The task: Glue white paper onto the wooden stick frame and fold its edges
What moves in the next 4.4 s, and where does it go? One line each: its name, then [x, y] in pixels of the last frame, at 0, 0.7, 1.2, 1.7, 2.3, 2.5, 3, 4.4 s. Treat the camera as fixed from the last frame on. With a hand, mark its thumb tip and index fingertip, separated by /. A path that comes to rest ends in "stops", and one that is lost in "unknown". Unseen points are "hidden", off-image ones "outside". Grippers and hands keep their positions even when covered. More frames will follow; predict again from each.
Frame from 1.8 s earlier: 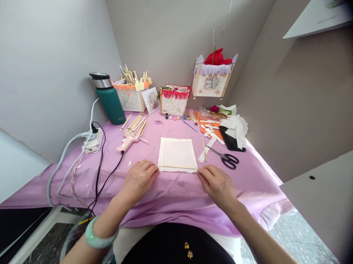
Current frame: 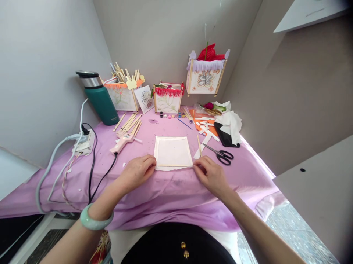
left hand: [152, 166]/[156, 167] [151, 167]/[154, 169] [150, 166]/[154, 166] [169, 171]/[170, 165] [174, 166]/[174, 167] [174, 164]/[174, 166] [172, 161]/[173, 165] [182, 181]/[180, 168]
right hand: [197, 166]/[195, 168] [197, 165]/[195, 167] [196, 164]/[194, 165] [196, 164]/[194, 166] [195, 164]/[194, 165] [196, 164]/[194, 165] [196, 160]/[196, 163] [184, 169]/[180, 167]

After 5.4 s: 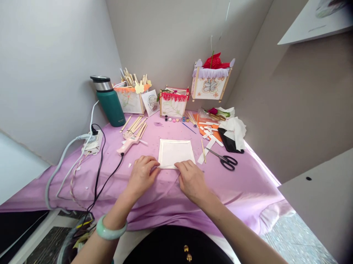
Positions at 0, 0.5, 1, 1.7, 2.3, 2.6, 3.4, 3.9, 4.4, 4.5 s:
left hand: [158, 167]/[159, 166] [159, 164]/[160, 166] [158, 162]/[158, 161] [160, 172]/[166, 165] [161, 169]/[167, 158] [167, 174]/[175, 164] [166, 171]/[174, 160] [178, 172]/[187, 159] [181, 171]/[188, 161] [184, 169]/[188, 162]
right hand: [183, 173]/[175, 167] [176, 175]/[164, 167] [178, 172]/[164, 167] [188, 164]/[176, 154] [200, 171]/[189, 164] [188, 176]/[177, 164] [204, 167]/[195, 156] [203, 175]/[194, 166] [231, 162]/[227, 157] [232, 163]/[229, 160]

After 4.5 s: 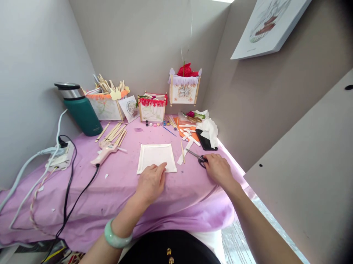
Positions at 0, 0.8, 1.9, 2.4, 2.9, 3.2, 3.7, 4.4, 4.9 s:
black-handled scissors: [200, 158] [199, 178] [193, 177] [192, 177] [190, 175] [198, 164] [208, 163] stops
left hand: [163, 172]/[168, 164] [173, 168]/[174, 171] [174, 168]/[176, 170] [174, 167]/[176, 169] [174, 167]/[176, 169] [170, 162]/[172, 164] [169, 174]/[176, 170] [168, 171]/[170, 165] [169, 171]/[166, 174]
right hand: [207, 161]/[205, 158] [205, 185]/[199, 176] [201, 182]/[196, 178] [199, 181]/[194, 177] [196, 178]/[190, 177] [203, 168]/[197, 164] [189, 173]/[184, 171] [185, 169]/[177, 167] [182, 172]/[174, 167]

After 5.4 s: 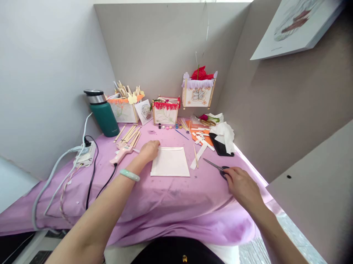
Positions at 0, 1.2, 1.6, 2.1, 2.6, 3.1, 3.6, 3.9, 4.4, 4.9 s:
black-handled scissors: [220, 169] [202, 182] [199, 183] [199, 184] [199, 184] [195, 182] [193, 182] [192, 182] [216, 173] [222, 174]
left hand: [156, 147]/[158, 145] [178, 171]/[179, 174] [179, 171]/[180, 173] [180, 171]/[181, 173] [180, 171]/[181, 173] [180, 170]/[180, 173] [180, 170]/[180, 172] [179, 168]/[180, 171] [179, 179]/[184, 181] [177, 177]/[181, 179]
right hand: [227, 173]/[224, 171] [210, 189]/[205, 181] [207, 191]/[203, 185] [206, 192]/[203, 187] [206, 191]/[203, 188] [203, 187]/[201, 188] [198, 186]/[197, 184] [199, 186]/[196, 186] [221, 178]/[220, 176] [225, 174]/[225, 179]

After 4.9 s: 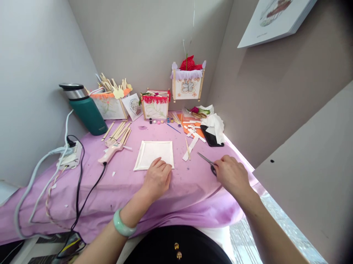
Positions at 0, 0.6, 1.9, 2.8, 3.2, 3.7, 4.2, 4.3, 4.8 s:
left hand: [169, 171]/[173, 173] [131, 160]/[131, 161] [144, 150]/[147, 149] [144, 139]/[146, 139] [158, 150]/[158, 152] stops
right hand: [215, 164]/[215, 168] [170, 172]/[170, 168] [156, 154]/[160, 144] [157, 153]/[160, 146] [162, 152]/[156, 146] [162, 150]/[156, 150] [161, 155]/[155, 154] [160, 155]/[155, 154] [159, 153]/[157, 154]

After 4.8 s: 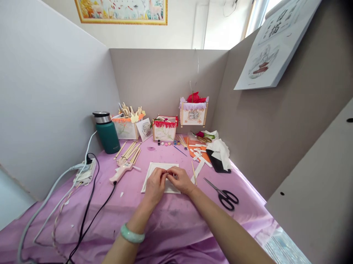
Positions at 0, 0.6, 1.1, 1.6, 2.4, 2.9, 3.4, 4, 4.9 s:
thin wooden stick: [194, 172] [194, 172] [194, 172] [194, 168] [145, 158] stops
left hand: [165, 174]/[168, 175] [165, 177]/[168, 176] [160, 171]/[160, 174] [162, 173]/[163, 179] [164, 173]/[164, 179] [166, 174]/[164, 178] [163, 173]/[163, 181] [167, 175]/[165, 177] [161, 172]/[161, 174]
right hand: [168, 175]/[166, 177] [168, 175]/[167, 179] [173, 167]/[171, 172] [197, 171]/[197, 170] [172, 169]/[169, 169] [173, 169]/[170, 171] stops

